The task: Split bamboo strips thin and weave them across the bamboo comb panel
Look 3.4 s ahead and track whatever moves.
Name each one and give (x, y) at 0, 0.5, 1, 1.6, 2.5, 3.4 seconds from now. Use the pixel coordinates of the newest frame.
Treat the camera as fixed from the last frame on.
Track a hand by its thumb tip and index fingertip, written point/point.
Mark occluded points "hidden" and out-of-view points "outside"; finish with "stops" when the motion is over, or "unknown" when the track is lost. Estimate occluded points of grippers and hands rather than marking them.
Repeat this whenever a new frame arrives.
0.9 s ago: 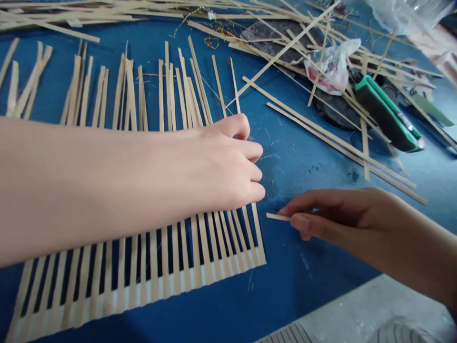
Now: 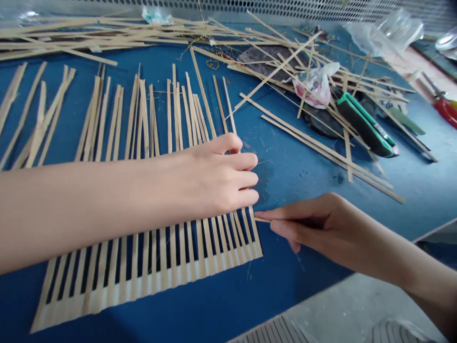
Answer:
thin bamboo weaving strip: (267, 220) (388, 231) (410, 232) (381, 219) (349, 192) (335, 193)
left hand: (249, 177)/(235, 195) (245, 187)/(239, 195) (231, 199)/(234, 206) (236, 202)/(231, 206) (232, 200)/(228, 223) (224, 205)/(219, 219)
right hand: (271, 226)/(253, 220) (284, 223)/(256, 212) (283, 217)/(258, 205) (278, 221)/(257, 215) (262, 210)/(257, 225) (247, 215)/(248, 222)

